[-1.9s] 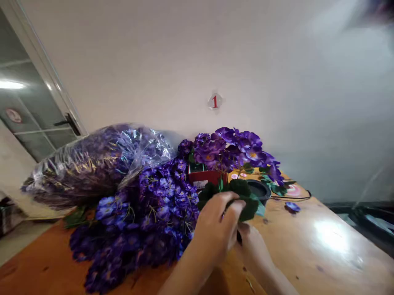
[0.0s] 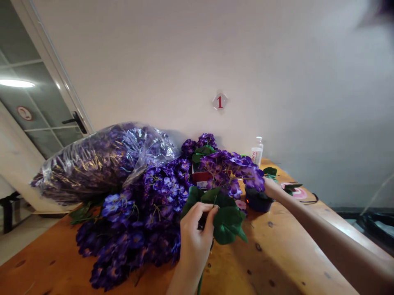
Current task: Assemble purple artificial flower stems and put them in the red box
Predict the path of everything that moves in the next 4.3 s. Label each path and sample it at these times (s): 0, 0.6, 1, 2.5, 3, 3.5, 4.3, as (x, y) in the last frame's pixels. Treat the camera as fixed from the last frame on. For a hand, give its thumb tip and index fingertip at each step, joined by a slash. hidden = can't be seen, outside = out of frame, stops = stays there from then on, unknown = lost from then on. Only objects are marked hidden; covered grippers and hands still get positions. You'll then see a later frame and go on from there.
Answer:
purple flower bouquet with leaves: (224, 190) (224, 191) (224, 193) (227, 198) (225, 196) (224, 194) (229, 180)
purple flower cluster: hidden hidden (289, 173) (264, 198) (255, 196) (254, 204) (230, 185)
left hand: (214, 209)/(218, 213) (215, 207)/(218, 211) (220, 208)/(223, 212) (231, 215)/(232, 221) (229, 215)/(230, 220) (223, 214)/(226, 220) (219, 203)/(224, 209)

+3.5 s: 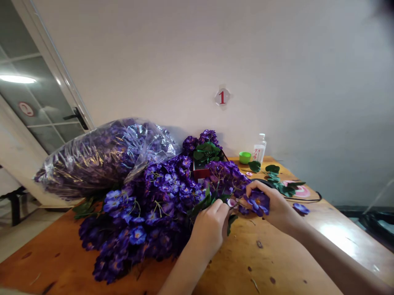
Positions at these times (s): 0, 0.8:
purple flower bouquet with leaves: (225, 192) (231, 177)
purple flower cluster: (257, 202) (233, 182)
left hand: (225, 212)/(228, 218) (221, 201)/(226, 206)
right hand: (245, 206)/(250, 198) (224, 240)/(223, 230)

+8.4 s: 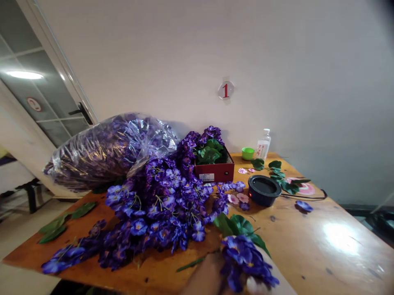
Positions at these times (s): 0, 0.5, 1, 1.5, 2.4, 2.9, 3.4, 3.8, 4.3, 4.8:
green leafy stem: (234, 229) (234, 229) (234, 229) (247, 252) (248, 218) (228, 209) stops
purple flower cluster: (245, 262) (259, 255) hidden hidden (270, 168) (278, 181) (276, 185) (281, 174) (278, 176) (277, 179)
right hand: (235, 271)/(232, 242) (265, 269)/(257, 247) unknown

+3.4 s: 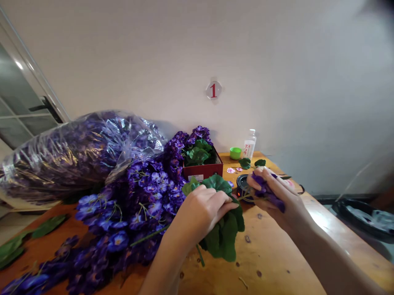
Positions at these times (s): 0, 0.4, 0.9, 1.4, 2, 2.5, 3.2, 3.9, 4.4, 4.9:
green leafy stem: (219, 220) (218, 220) (219, 223) (219, 222) (213, 222) (207, 202) (236, 263) stops
purple flower cluster: (266, 189) (272, 178) (269, 180) (267, 184) (259, 184) (263, 195) (267, 229) (273, 246) stops
purple flower cluster: hidden hidden hidden hidden hidden hidden hidden (263, 203) (278, 204) (300, 225)
left hand: (236, 206)/(228, 206) (232, 203)/(226, 205) (234, 206)/(228, 207) (232, 204)/(229, 195) (228, 200)/(219, 206) (230, 199)/(231, 206) (190, 193)/(195, 191) (252, 198)/(248, 194) (260, 204)/(248, 220) (273, 221)/(258, 238)
right hand: (260, 192)/(253, 177) (274, 159)/(270, 169) (266, 162)/(263, 170) (265, 165)/(263, 177) (243, 193)/(246, 179) (247, 196)/(253, 186) (260, 234)/(262, 216) (251, 214)/(246, 198) (264, 202)/(248, 194) unknown

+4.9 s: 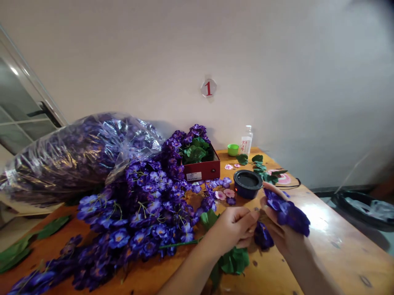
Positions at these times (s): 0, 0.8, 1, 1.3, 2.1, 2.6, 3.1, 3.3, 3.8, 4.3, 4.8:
green leafy stem: (228, 252) (229, 250) (228, 250) (227, 248) (231, 215) (233, 223) (232, 226) (233, 226) (234, 230) (233, 220) (234, 243)
purple flower cluster: (262, 236) (262, 236) (262, 236) (262, 236) (245, 172) hidden hidden hidden hidden hidden hidden
purple flower cluster: (286, 213) hidden hidden hidden (266, 150) (266, 185) (265, 191) (263, 192) (263, 204) (266, 214) (262, 222)
left hand: (261, 210)/(248, 228) (237, 233)/(235, 230) (235, 234)/(233, 232) (235, 238)/(233, 230) (234, 204)/(229, 205) (241, 212)/(232, 211) (240, 214)/(232, 212) (241, 214)/(233, 212) (239, 215)/(235, 210) (234, 213)/(232, 219) (218, 197)/(213, 195)

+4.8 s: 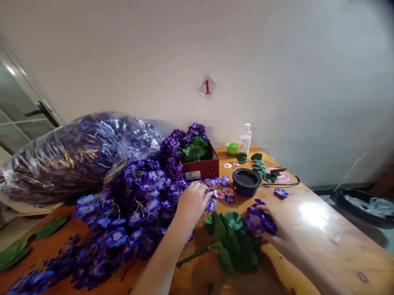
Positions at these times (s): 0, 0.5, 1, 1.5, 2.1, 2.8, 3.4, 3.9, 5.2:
green leafy stem: (231, 240) (231, 240) (231, 240) (231, 240) (233, 244) (233, 242) (228, 229) (226, 220) (226, 222)
purple flower cluster: hidden (263, 229) (263, 229) (263, 229) (263, 229) (263, 229) (266, 254) (261, 246) (265, 249)
purple flower cluster: (260, 220) (259, 218) (259, 218) (259, 218) (259, 218) (258, 214) (267, 222) (256, 224) (264, 230)
purple flower cluster: hidden (217, 176) (235, 187) (247, 189) (263, 165) (265, 156) (266, 149) hidden (255, 196)
left hand: (216, 196)/(211, 193) (216, 173)/(215, 176) (225, 197)/(224, 190) (249, 204)/(238, 228) (239, 219)/(232, 219) (228, 223)/(230, 224) (231, 212)/(229, 212) (232, 209)/(226, 208) (232, 211)/(225, 205)
right hand: (255, 225)/(255, 209) (267, 201)/(265, 178) (236, 179)/(232, 178) (241, 196)/(237, 187) (247, 162)/(251, 170) (242, 164)/(245, 168) (264, 137)/(265, 147) unknown

